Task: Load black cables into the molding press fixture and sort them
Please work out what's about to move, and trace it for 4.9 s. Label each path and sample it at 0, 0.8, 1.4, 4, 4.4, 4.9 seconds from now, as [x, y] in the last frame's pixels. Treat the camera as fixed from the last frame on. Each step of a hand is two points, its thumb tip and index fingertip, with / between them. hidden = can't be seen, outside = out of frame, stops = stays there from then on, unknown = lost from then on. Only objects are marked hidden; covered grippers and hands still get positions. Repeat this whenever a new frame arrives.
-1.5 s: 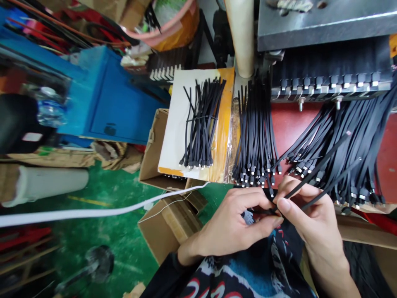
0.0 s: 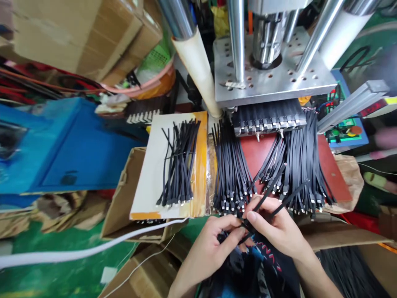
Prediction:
row of molded black cables: [268, 114] [268, 114] [268, 114] [184, 161] [181, 159] [181, 159]
pair of flat black cables: [264, 203] [231, 181] hidden hidden hidden hidden
left hand: [248, 227]/[247, 243] [204, 224]/[208, 235] [164, 214]/[160, 196] [159, 203]/[155, 185] [215, 226]/[224, 218] [254, 227]/[259, 215]
right hand: [247, 215]/[245, 220] [222, 173]/[231, 174] [227, 146]/[230, 144] [156, 150]/[181, 153] [256, 219]/[263, 221] [265, 263]/[275, 272]

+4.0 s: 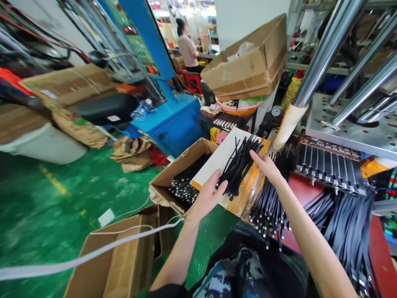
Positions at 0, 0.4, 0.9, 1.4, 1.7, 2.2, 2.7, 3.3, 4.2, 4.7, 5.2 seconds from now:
pair of flat black cables: hidden hidden [284, 263] [306, 255] [312, 285] [332, 256] [323, 224] [301, 192] [304, 154] [302, 152] [298, 163]
left hand: [226, 183]/[222, 171] [264, 225]/[269, 224] [291, 250]/[290, 247] [324, 273]/[323, 283] [340, 260]/[344, 286] [323, 265]/[327, 263] [337, 218]/[337, 222] [317, 161]/[315, 163] [299, 176]/[307, 168] [309, 172]/[310, 157] [309, 147]/[309, 144]
right hand: [250, 151]/[254, 160] [285, 249]/[286, 258] outside [340, 277]/outside outside [324, 244]/[310, 244] [323, 234]/[318, 232] [287, 224]/[290, 237] [305, 152]/[306, 151] [319, 164]/[309, 153] unknown

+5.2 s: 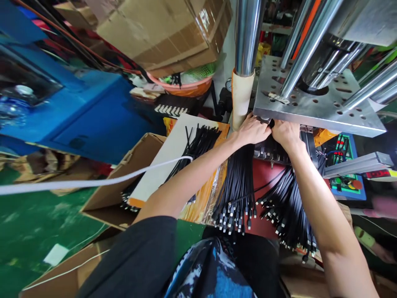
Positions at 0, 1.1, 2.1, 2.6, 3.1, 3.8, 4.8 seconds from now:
pair of flat black cables: [261, 146] [264, 137] stops
pair of flat black cables: hidden hidden [268, 221] [277, 233] [279, 222] [275, 217] [278, 140]
left hand: [268, 127]/[268, 123] [239, 184]/[233, 189] [264, 241]/[260, 247] [259, 255]/[259, 260] [292, 213]/[288, 221] [295, 207]/[285, 207] [266, 161]/[275, 156]

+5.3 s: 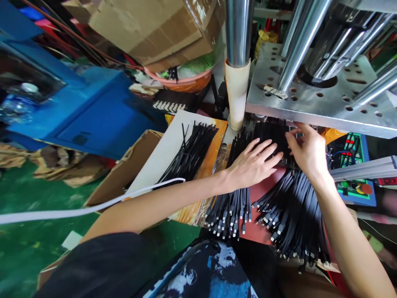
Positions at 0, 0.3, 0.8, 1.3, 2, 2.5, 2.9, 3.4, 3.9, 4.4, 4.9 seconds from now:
pair of flat black cables: hidden hidden hidden hidden [277, 240] [277, 224] [275, 230] [268, 194] [293, 148] [293, 143] [294, 142]
left hand: [272, 168]/[281, 155] [278, 171]/[280, 150] [281, 128]/[280, 122] [234, 180]/[228, 186] [290, 238]/[276, 242] [286, 228]/[287, 220] [288, 231]/[292, 235] [291, 159]/[287, 161] [284, 149]/[289, 137] [287, 175]/[293, 159] [298, 159]/[296, 140]
right hand: [287, 138]/[285, 130] [290, 157]/[280, 144] [289, 122]/[284, 117] [297, 208]/[300, 218] [276, 251]/[279, 276] [266, 237]/[259, 241] [277, 236]/[272, 235] [254, 226]/[261, 243] [294, 138]/[293, 142] [295, 135]/[295, 132] [305, 143]/[295, 132]

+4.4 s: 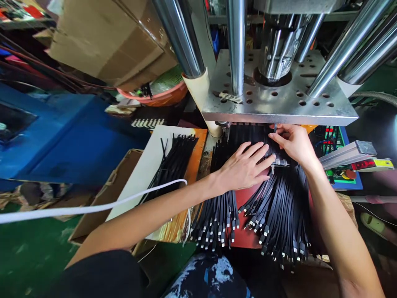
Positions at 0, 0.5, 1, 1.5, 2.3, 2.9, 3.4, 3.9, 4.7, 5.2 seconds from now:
pair of flat black cables: hidden hidden hidden hidden [238, 233] [259, 230] [258, 235] [284, 146] [286, 144] [285, 140]
left hand: [267, 174]/[271, 156] [275, 156]/[271, 137] [271, 127]/[269, 126] [220, 187]/[214, 194] [241, 227]/[236, 239] [267, 224]/[268, 212] [274, 223]/[274, 225] [273, 129]/[272, 133] [284, 175]/[288, 156] [285, 145]/[283, 128]
right hand: [268, 133]/[269, 130] [281, 139]/[271, 129] [280, 121]/[273, 116] [283, 203]/[287, 213] [233, 248]/[237, 263] [249, 247]/[242, 248] [255, 230]/[257, 246] [287, 167]/[296, 176] [283, 136]/[284, 132] [292, 134]/[282, 123]

